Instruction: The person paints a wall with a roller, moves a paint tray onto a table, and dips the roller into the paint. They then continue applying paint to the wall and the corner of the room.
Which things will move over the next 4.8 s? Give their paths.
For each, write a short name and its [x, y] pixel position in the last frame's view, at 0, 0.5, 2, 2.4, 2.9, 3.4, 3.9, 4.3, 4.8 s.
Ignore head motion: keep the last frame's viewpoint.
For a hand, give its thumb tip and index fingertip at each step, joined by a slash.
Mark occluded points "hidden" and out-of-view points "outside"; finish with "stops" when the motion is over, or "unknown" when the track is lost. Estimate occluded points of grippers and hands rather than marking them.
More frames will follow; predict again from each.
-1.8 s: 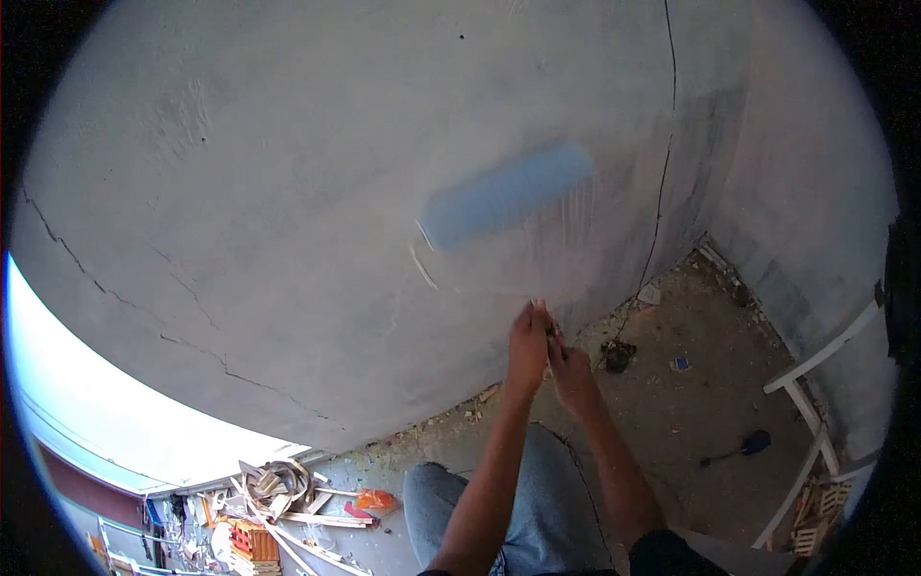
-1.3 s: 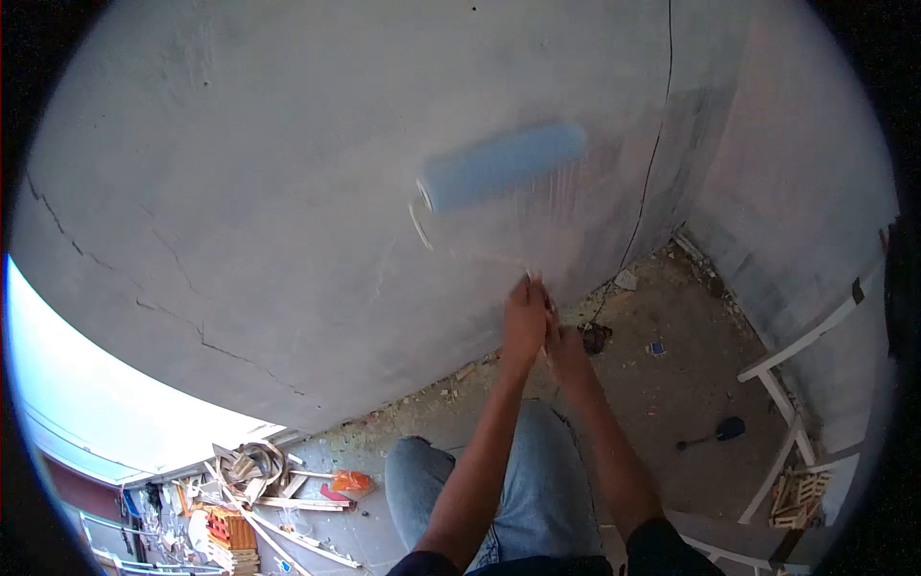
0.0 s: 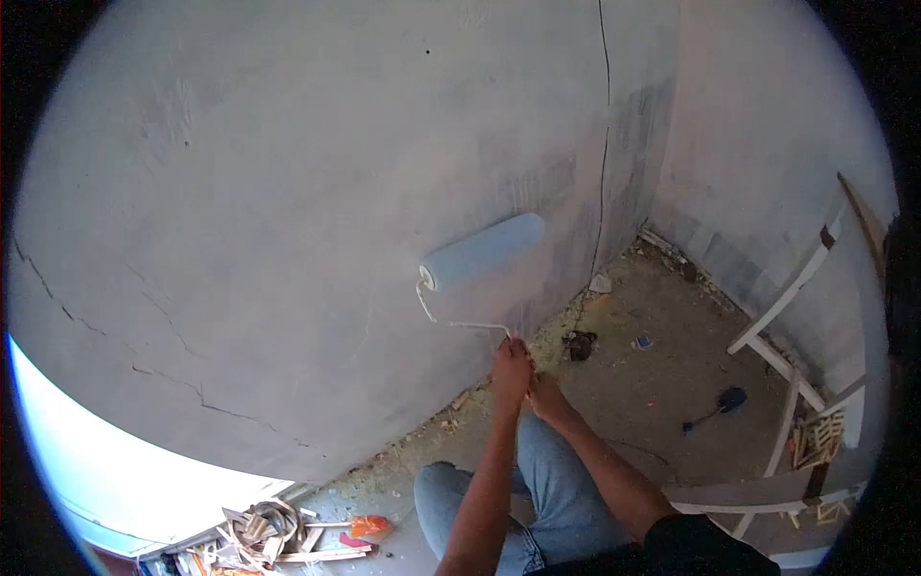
blue paint roller: [482, 252] [487, 162] [504, 171] hidden hidden hidden hidden hidden hidden
left hand: [518, 335]/[524, 352] [527, 267]/[537, 290] [584, 315]/[609, 382] unknown
right hand: [516, 386]/[530, 381] [532, 319]/[537, 313] [530, 466]/[543, 435] unknown

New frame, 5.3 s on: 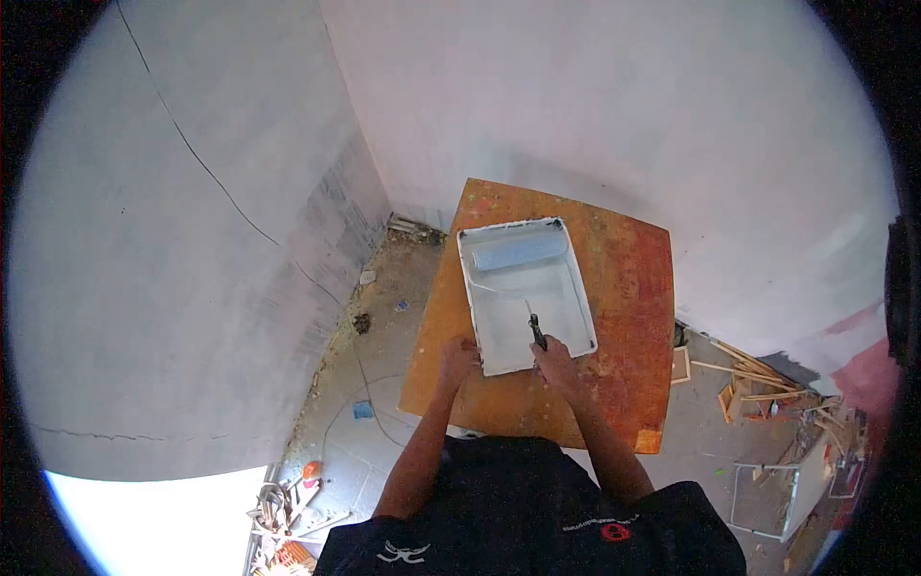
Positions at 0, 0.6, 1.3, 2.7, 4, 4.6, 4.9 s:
blue paint roller: [520, 252] [517, 253] [516, 252] [540, 331] [543, 323] [531, 283] [543, 315]
right hand: [534, 345]/[540, 350] [528, 340]/[534, 348] [524, 338]/[529, 346] [550, 436]/[556, 435] [554, 421]/[560, 419] [548, 383]/[558, 374] [555, 412]/[561, 415]

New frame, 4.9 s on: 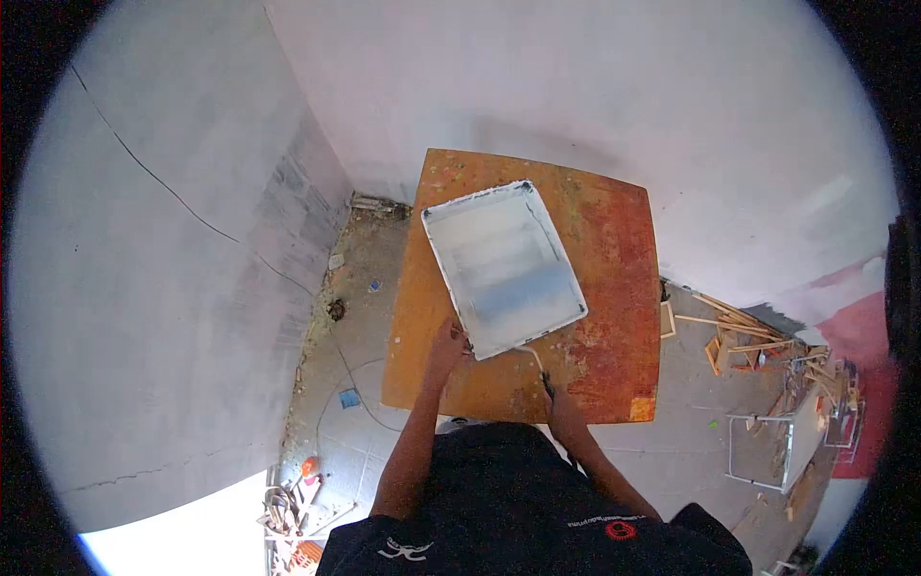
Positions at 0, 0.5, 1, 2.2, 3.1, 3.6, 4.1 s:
blue paint roller: [521, 291] [529, 309] [509, 254] [511, 264] [517, 278] [503, 250] [527, 302]
right hand: [544, 393]/[550, 394] [558, 405]/[560, 401] [544, 357]/[550, 353] [540, 363]/[548, 362] [545, 380]/[554, 379] [537, 346]/[549, 347] [557, 404]/[560, 405]

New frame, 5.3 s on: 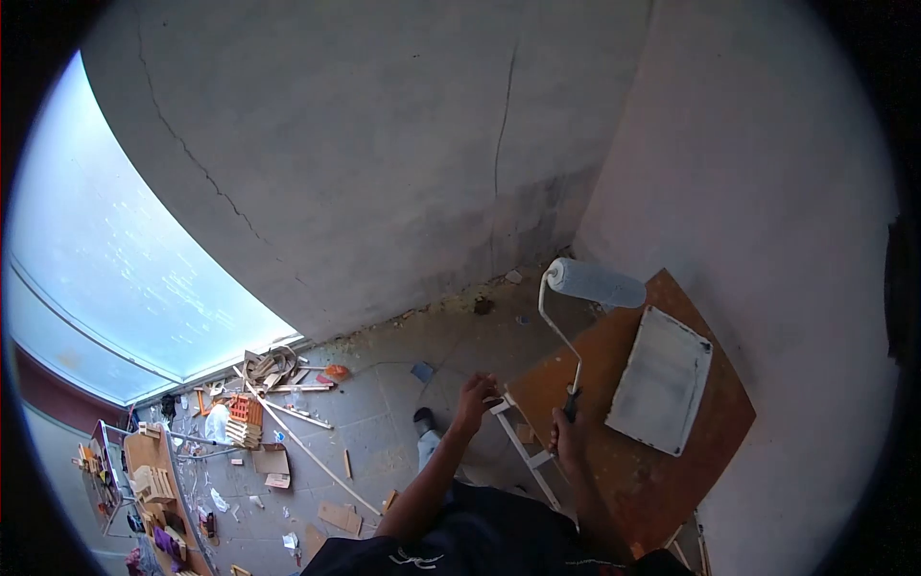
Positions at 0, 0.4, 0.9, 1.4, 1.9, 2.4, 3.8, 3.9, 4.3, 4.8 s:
blue paint roller: [594, 284] [531, 236] [556, 233] [595, 194] [608, 192] [605, 164] [603, 161] [601, 161] stops
left hand: [490, 377]/[493, 381] [408, 292]/[411, 296] [423, 271]/[426, 275] [514, 208]/[515, 215] [560, 212]/[558, 219] [579, 187]/[579, 195] [625, 192]/[625, 193] [624, 193]/[623, 193] [615, 203]/[613, 204] [615, 203]/[616, 201]
right hand: [557, 408]/[560, 419] [496, 326]/[497, 339] [521, 288]/[521, 297] [574, 228]/[573, 236] [591, 208]/[589, 213] [595, 181]/[594, 185] [624, 191]/[623, 191] [622, 194]/[620, 193] stops

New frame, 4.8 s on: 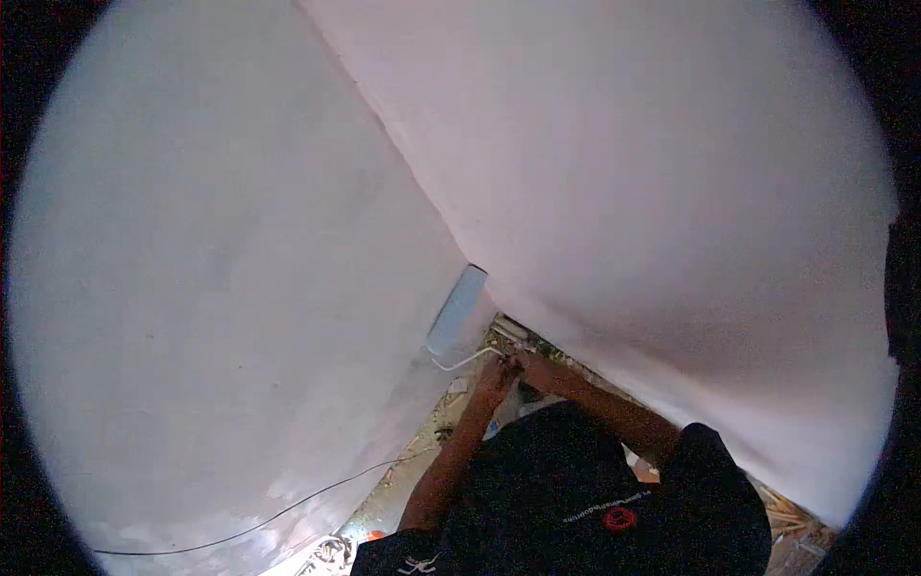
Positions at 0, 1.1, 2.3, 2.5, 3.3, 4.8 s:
blue paint roller: [456, 311] [458, 315] [451, 306] [448, 305] [474, 307] [456, 307]
left hand: [514, 366]/[514, 357] [515, 360]/[514, 358] [501, 353]/[505, 349] [488, 348]/[496, 358] [489, 330]/[487, 342] [489, 348]/[487, 357]
right hand: [514, 374]/[513, 360] [516, 364]/[509, 354] [496, 377]/[494, 358] [499, 376]/[507, 370] [497, 359]/[508, 357] [499, 376]/[514, 376]

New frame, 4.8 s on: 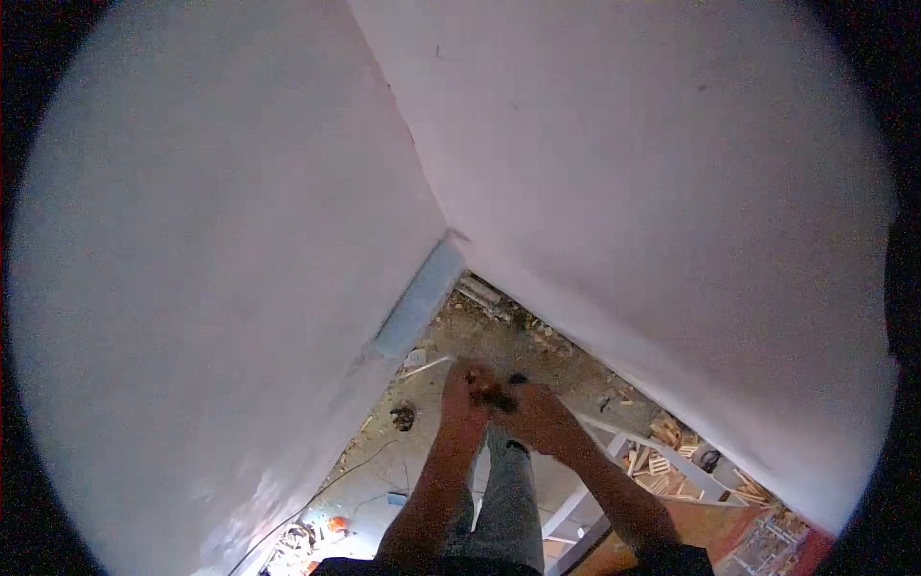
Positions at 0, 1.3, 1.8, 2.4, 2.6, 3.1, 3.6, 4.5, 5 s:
blue paint roller: [419, 300] [450, 312] [451, 311] [440, 301] [429, 301] [424, 302] [409, 300] [423, 306] [435, 305]
left hand: [471, 365]/[468, 380] [474, 340]/[469, 351] [472, 338]/[475, 351] [479, 336]/[487, 349] [481, 344]/[488, 362] [479, 340]/[485, 351] [472, 342]/[479, 358] [479, 347]/[485, 363] [482, 343]/[490, 360]
right hand: [489, 414]/[508, 405] [482, 380]/[499, 368] [502, 384]/[510, 377] [516, 381]/[517, 374] [518, 392]/[522, 382] [505, 384]/[511, 378] [496, 385]/[501, 378] [510, 392]/[516, 385] [512, 391]/[517, 375]

